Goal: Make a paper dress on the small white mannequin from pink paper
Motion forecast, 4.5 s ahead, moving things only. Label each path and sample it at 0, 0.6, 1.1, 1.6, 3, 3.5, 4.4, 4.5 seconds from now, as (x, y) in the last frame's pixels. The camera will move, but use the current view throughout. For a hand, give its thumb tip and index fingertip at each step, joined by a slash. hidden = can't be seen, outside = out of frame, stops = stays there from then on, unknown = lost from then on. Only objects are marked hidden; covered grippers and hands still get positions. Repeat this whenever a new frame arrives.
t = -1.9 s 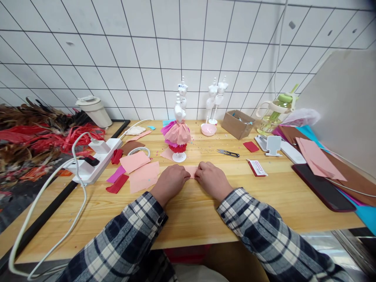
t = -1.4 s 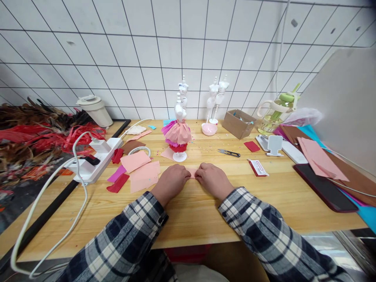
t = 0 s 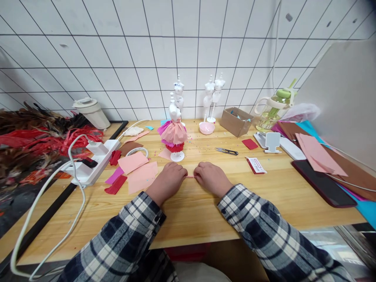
pleated pink paper piece: (190, 176) (190, 174) (191, 165) (188, 163) (191, 168) (183, 179) stops
left hand: (185, 176)/(185, 178) (188, 175)/(189, 177) (192, 167)/(193, 163) (186, 163)/(188, 160) (191, 170)/(192, 171) (188, 169)/(188, 169) unknown
right hand: (197, 175)/(197, 178) (191, 177)/(192, 177) (194, 162)/(193, 164) (190, 165)/(190, 165) (192, 168)/(192, 168) (214, 162)/(216, 166) (191, 173)/(190, 175) (191, 173)/(190, 175)

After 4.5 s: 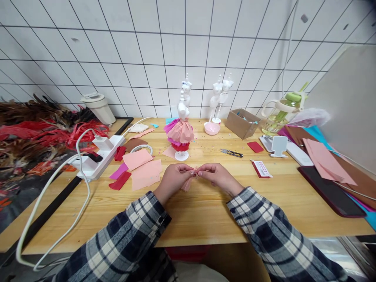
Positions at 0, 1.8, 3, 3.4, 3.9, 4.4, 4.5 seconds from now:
pleated pink paper piece: (189, 181) (188, 175) (194, 176) (188, 176) (198, 183) (193, 174) (194, 173)
left hand: (198, 170)/(196, 174) (194, 164)/(194, 168) (193, 177)/(190, 182) (195, 168)/(194, 171) (196, 185)/(195, 188) (192, 174)/(195, 178) (194, 174)/(196, 177)
right hand: (196, 173)/(195, 174) (197, 170)/(196, 168) (196, 175)/(196, 175) (197, 170)/(195, 170) (200, 180)/(199, 181) (197, 176)/(194, 175) (197, 174)/(194, 174)

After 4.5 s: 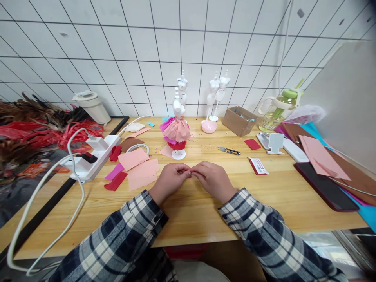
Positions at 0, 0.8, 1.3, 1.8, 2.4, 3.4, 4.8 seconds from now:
pleated pink paper piece: (190, 172) (186, 185) (186, 185) (187, 182) (191, 168) (195, 175) (193, 174)
left hand: (191, 173)/(193, 176) (196, 176)/(196, 181) (196, 178)/(197, 183) (193, 172)/(196, 179) (196, 173)/(192, 175) (190, 164)/(192, 167) (198, 179)/(193, 166)
right hand: (194, 173)/(190, 173) (197, 171)/(192, 168) (196, 177)/(195, 177) (196, 172)/(196, 172) (199, 167)/(197, 162) (198, 171)/(197, 169) (196, 170)/(195, 165)

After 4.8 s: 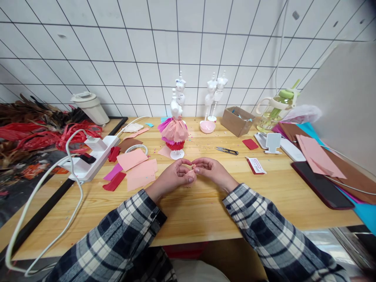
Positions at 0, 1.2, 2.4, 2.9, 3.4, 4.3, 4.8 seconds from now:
pleated pink paper piece: (191, 174) (191, 176) (193, 170) (197, 166) (204, 149) (188, 137) (186, 137)
small white mannequin with layered paper skirt: (175, 129) (175, 129) (175, 129) (173, 130) (176, 132) (181, 137) (181, 138)
left hand: (196, 178)/(191, 166) (188, 164)/(184, 159) (198, 174)/(195, 168) (177, 159)/(168, 152) (177, 154)/(177, 155) (182, 156)/(180, 156) (182, 156)/(180, 157)
right hand: (194, 170)/(194, 165) (194, 170)/(195, 168) (200, 160)/(201, 159) (204, 157)/(203, 155) (209, 138)/(207, 136) (190, 127)/(188, 117) (190, 125)/(193, 125)

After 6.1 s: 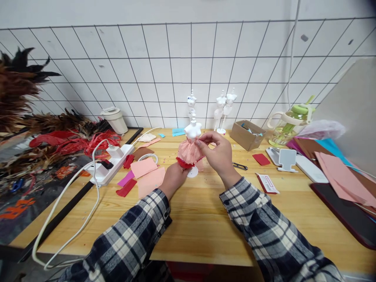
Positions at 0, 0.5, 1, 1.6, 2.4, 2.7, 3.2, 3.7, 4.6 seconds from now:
pleated pink paper piece: (192, 152) (193, 152) (195, 155) (199, 141) (188, 139) (190, 138) (189, 137) (197, 141) (192, 139)
small white mannequin with layered paper skirt: (191, 150) (192, 151) (194, 153) (200, 144) (190, 143) (190, 142) (189, 141) (196, 143) (191, 142)
left hand: (190, 168)/(189, 166) (191, 169)/(190, 165) (192, 170)/(193, 164) (194, 176)/(197, 178) (187, 171)/(189, 171) (187, 170)/(188, 170) (186, 168)/(187, 168) (187, 170)/(189, 171) (185, 168)/(186, 168)
right hand: (198, 142)/(200, 141) (199, 141)/(201, 140) (196, 143)/(199, 132) (207, 131)/(205, 125) (193, 143)/(188, 135) (201, 135)/(199, 119) (197, 138)/(200, 143) (205, 128)/(212, 135) (200, 136)/(204, 133)

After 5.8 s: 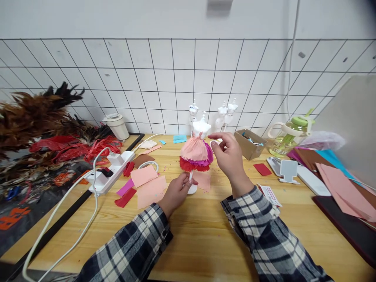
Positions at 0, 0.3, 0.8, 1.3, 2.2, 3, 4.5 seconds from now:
pleated pink paper piece: (196, 149) (185, 142) (190, 150) (192, 160) (195, 164) (198, 166) (179, 152)
small white mannequin with layered paper skirt: (196, 152) (187, 145) (190, 153) (190, 159) (191, 161) (194, 163) (181, 151)
left hand: (192, 181)/(193, 181) (187, 172)/(188, 170) (188, 178)/(189, 175) (193, 180)/(188, 183) (192, 182)/(186, 183) (192, 183)/(188, 184) (185, 171)/(185, 173)
right hand: (214, 143)/(209, 138) (214, 157)/(207, 153) (208, 173)/(202, 175) unknown

